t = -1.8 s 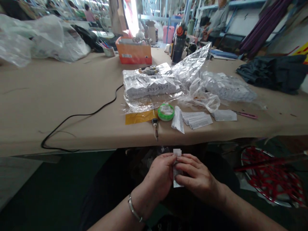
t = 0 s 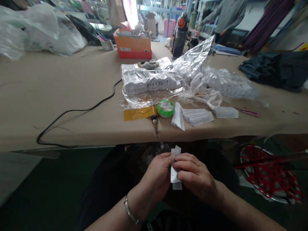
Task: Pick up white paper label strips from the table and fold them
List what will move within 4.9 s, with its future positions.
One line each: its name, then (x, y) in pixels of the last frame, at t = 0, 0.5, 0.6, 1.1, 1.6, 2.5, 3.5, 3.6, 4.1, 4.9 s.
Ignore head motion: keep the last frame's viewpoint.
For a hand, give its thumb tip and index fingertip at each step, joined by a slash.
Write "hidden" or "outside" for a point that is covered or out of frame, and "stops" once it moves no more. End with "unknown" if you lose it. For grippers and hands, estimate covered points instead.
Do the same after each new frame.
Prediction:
white paper label strip: (176, 169) (173, 172) (171, 172) (173, 180) (173, 189) (167, 181) (156, 147) (156, 147) (156, 143) (155, 147)
left hand: (181, 157)/(181, 160) (176, 155)/(176, 159) (177, 158)/(176, 162) (181, 168)/(185, 174) (183, 180)/(186, 188) (178, 171)/(176, 180) (156, 148)/(159, 149) (156, 146)/(158, 148) (154, 142)/(158, 145) (153, 150)/(157, 150)
right hand: (183, 178)/(177, 181) (178, 181)/(174, 184) (179, 185)/(172, 183) (173, 161)/(177, 164) (185, 189)/(173, 176) (173, 171)/(167, 158) (159, 146)/(161, 149) (158, 145)/(160, 148) (159, 141)/(160, 144) (168, 129)/(166, 130)

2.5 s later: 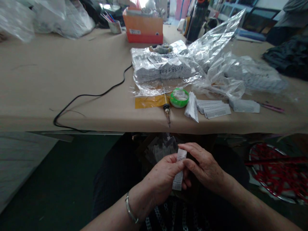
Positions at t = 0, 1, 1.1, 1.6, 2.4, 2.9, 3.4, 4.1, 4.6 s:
white paper label strip: (180, 170) (169, 137) (169, 136) (169, 132) (167, 136) hidden hidden hidden hidden
white paper label strip: hidden hidden hidden hidden hidden hidden (200, 117) (187, 158) (190, 157)
white paper label strip: hidden hidden hidden hidden hidden hidden hidden (215, 114) (195, 153)
left hand: (192, 162)/(189, 169) (170, 138)/(171, 139) (169, 135)/(171, 137) (168, 131)/(170, 135) (165, 139)/(168, 139) (163, 145)/(164, 145) (182, 148)/(182, 152) (193, 144)/(191, 143) (197, 143)/(199, 143)
right hand: (185, 161)/(179, 148) (172, 135)/(173, 138) (171, 135)/(173, 137) (172, 130)/(172, 133) (184, 118)/(181, 119) (201, 109)/(205, 113) (208, 125)/(202, 124) (217, 126)/(215, 117) (203, 160)/(198, 160)

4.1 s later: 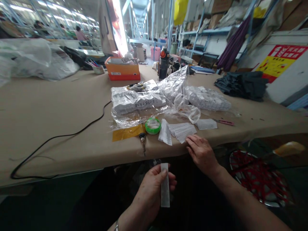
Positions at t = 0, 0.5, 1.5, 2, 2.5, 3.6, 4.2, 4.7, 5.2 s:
white paper label strip: (165, 185) (166, 184) (165, 187) hidden hidden (151, 198) (151, 208) (151, 217) (151, 210)
white paper label strip: (185, 135) (170, 178) hidden hidden hidden hidden hidden hidden hidden
right hand: (188, 146)/(185, 139) (177, 184)/(173, 185) (206, 141)/(207, 134) unknown

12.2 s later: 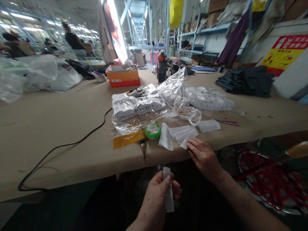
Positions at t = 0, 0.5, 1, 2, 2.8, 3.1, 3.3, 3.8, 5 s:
white paper label strip: (168, 189) (174, 191) (175, 190) (175, 195) (162, 200) (165, 212) (167, 222) (162, 218) (147, 187)
white paper label strip: (187, 141) (175, 193) hidden hidden hidden hidden hidden hidden hidden
white paper label strip: hidden hidden hidden (188, 169) (162, 200) hidden hidden hidden hidden
left hand: (175, 176)/(173, 178) (175, 176)/(175, 176) (178, 177)/(178, 179) (175, 179)/(178, 181) (165, 183)/(165, 186) (168, 191)/(174, 196) (172, 199)/(178, 211) (168, 198)/(172, 207) (153, 186)/(157, 195)
right hand: (190, 151)/(185, 145) (181, 197)/(177, 199) (180, 200)/(176, 201) (197, 177)/(194, 179) (169, 211)/(164, 212) (173, 201)/(167, 184) (175, 214)/(164, 199) (166, 202)/(160, 185) (149, 185)/(153, 187)

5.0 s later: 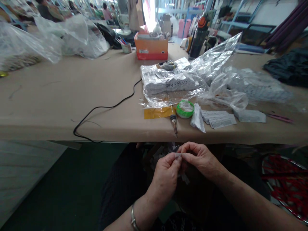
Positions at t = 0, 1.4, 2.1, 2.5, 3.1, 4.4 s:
white paper label strip: (178, 156) (176, 139) hidden hidden hidden hidden
white paper label strip: hidden hidden (204, 128) (198, 152) (198, 162) (199, 167)
left hand: (184, 157)/(188, 165) (175, 139)/(177, 143) (182, 154)/(183, 155) (201, 145)/(203, 146) (203, 151)/(203, 153) (204, 155)/(203, 158)
right hand: (181, 155)/(183, 158) (180, 138)/(180, 141) (210, 135)/(205, 131) (212, 163)/(205, 156) (231, 134)/(223, 130) (240, 133)/(245, 122)

